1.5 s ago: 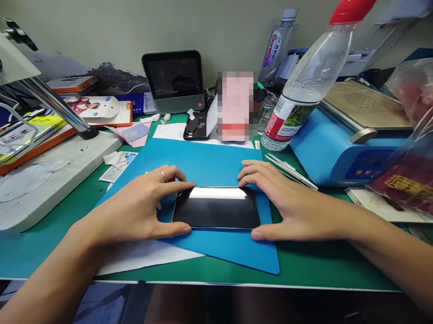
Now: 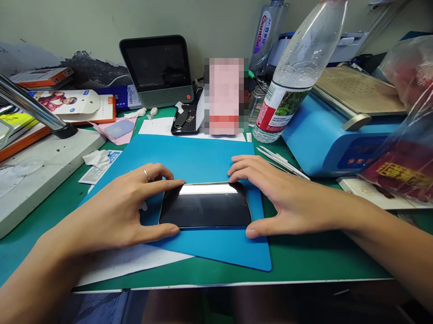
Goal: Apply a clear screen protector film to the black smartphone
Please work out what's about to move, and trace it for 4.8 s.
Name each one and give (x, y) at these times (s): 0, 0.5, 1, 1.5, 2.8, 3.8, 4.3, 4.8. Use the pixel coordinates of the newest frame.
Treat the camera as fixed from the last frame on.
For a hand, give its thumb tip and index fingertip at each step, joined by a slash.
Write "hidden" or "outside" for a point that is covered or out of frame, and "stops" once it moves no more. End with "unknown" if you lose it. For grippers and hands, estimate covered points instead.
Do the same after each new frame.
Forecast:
clear screen protector with black border: (205, 203) (205, 204) (201, 205) (196, 206) (204, 207) (225, 239) stops
white cleaning wipe: (143, 206) (143, 206) (143, 206) (143, 206) (143, 206) (161, 188) (192, 191) (238, 194)
left hand: (178, 225)/(186, 186) (177, 225)/(186, 184) (177, 228)/(185, 184) (170, 227)/(178, 180) (170, 227)/(181, 187) (154, 203)/(160, 203) (191, 199)/(194, 205) (231, 196)/(232, 204)
right hand: (249, 235)/(229, 186) (249, 235)/(228, 186) (247, 230)/(228, 184) (245, 219)/(225, 181) (248, 232)/(227, 184) (265, 187)/(225, 176) (276, 186)/(226, 175) (282, 183)/(226, 175)

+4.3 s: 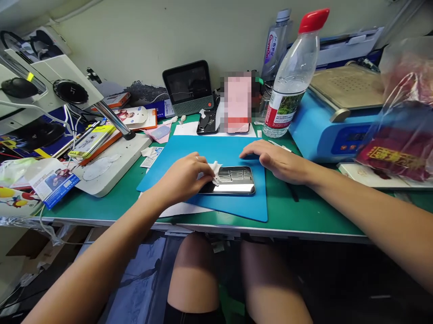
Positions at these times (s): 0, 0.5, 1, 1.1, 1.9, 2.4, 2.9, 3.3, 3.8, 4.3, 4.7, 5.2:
white cleaning wipe: (214, 172) (247, 174) (198, 173) (201, 174) (193, 171) (212, 177) (210, 173) (197, 180) (197, 178) (199, 183) (200, 180) (199, 178)
left hand: (213, 176)/(215, 181) (241, 175)/(243, 181) (197, 178)/(197, 184) (200, 179)/(201, 184) (195, 176)/(196, 182) (216, 200)/(214, 181) (224, 203)/(213, 175) (205, 214)/(199, 181) (202, 200)/(201, 180) (194, 189)/(202, 183) (192, 181)/(199, 182) (195, 181)/(197, 181)
right hand: (264, 158)/(238, 162) (267, 156)/(238, 161) (267, 150)/(239, 159) (267, 149)/(239, 159) (255, 164)/(240, 162) (252, 164)/(236, 157) (257, 158)/(235, 150) (258, 156)/(234, 151) (258, 156)/(234, 153) (259, 157)/(235, 155) (259, 156)/(235, 156) (259, 156)/(237, 160)

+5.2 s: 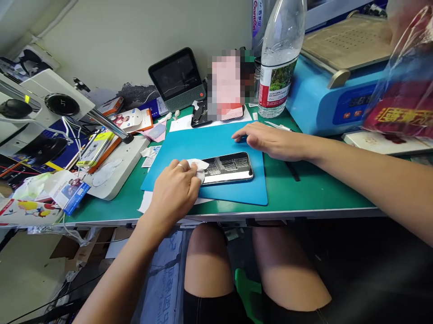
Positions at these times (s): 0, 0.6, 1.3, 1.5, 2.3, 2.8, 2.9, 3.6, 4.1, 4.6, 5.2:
white cleaning wipe: (198, 169) (204, 164) (200, 165) (198, 163) (232, 162) (194, 168) (194, 169) (234, 150) (192, 170) (205, 170) (227, 161)
left hand: (192, 173)/(196, 173) (199, 169)/(198, 177) (198, 171)/(196, 185) (196, 169)/(195, 181) (238, 182)/(231, 184) (192, 179)/(197, 170) (190, 181)/(194, 170) (255, 164)/(253, 177) (193, 180)/(198, 175) (209, 183)/(210, 171) (233, 169)/(231, 173)
right hand: (250, 138)/(233, 146) (250, 138)/(232, 143) (248, 143)/(232, 147) (244, 164)/(230, 147) (251, 180)/(232, 155) (253, 184)/(232, 155) (254, 184)/(232, 155) (252, 176)/(229, 142) (255, 181)/(231, 144) (252, 180)/(230, 143) (252, 179)/(229, 148)

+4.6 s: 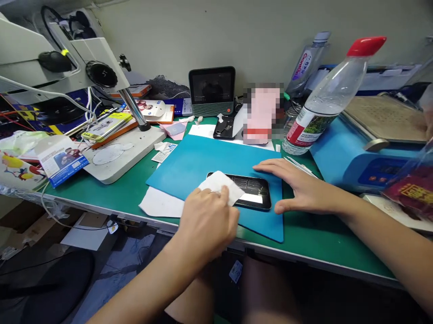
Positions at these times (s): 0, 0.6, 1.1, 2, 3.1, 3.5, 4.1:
clear screen protector with black border: (244, 191) (244, 191) (244, 191) (244, 191) (226, 186) (223, 187) (220, 183)
white cleaning wipe: (222, 187) (248, 186) (232, 190) (204, 178) (196, 178) stops
left hand: (225, 203)/(225, 189) (253, 196)/(246, 198) (240, 198)/(230, 209) (204, 177)/(200, 185) (206, 198)/(204, 174) stops
right hand: (271, 214)/(251, 168) (274, 214)/(250, 172) (269, 211)/(249, 174) (273, 205)/(251, 172) (210, 167)/(208, 174) (203, 174)/(208, 175) (204, 181)/(209, 174)

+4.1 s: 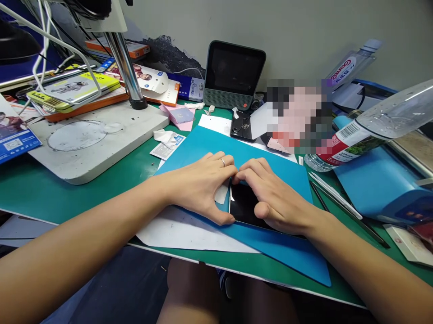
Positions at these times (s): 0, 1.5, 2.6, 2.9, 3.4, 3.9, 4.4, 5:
clear screen protector with black border: (257, 206) (300, 203) (303, 185) (299, 184) (294, 184) (295, 185) (292, 186) (289, 185)
left hand: (231, 219)/(230, 189) (239, 221)/(245, 189) (249, 167)/(246, 161) (247, 163)/(246, 156) (244, 163)/(245, 162) (242, 165)/(239, 169) (242, 164)/(239, 167) (221, 224)/(220, 200)
right hand: (264, 218)/(235, 188) (373, 186)/(268, 171) (352, 165)/(300, 182) (347, 163)/(297, 182) (309, 168)/(306, 183) (315, 177)/(315, 189) (310, 176)/(310, 187) (311, 174)/(303, 181)

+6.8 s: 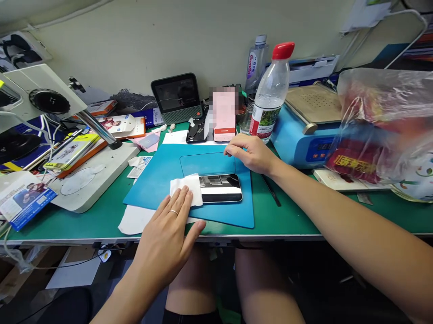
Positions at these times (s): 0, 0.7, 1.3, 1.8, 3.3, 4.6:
white cleaning wipe: (186, 190) (218, 196) (201, 184) (220, 186) (183, 187) (213, 190)
left hand: (204, 219)/(193, 191) (246, 237)/(224, 196) (231, 213)/(207, 182) (244, 220)/(224, 187) (199, 210)/(191, 186) (245, 226)/(221, 189)

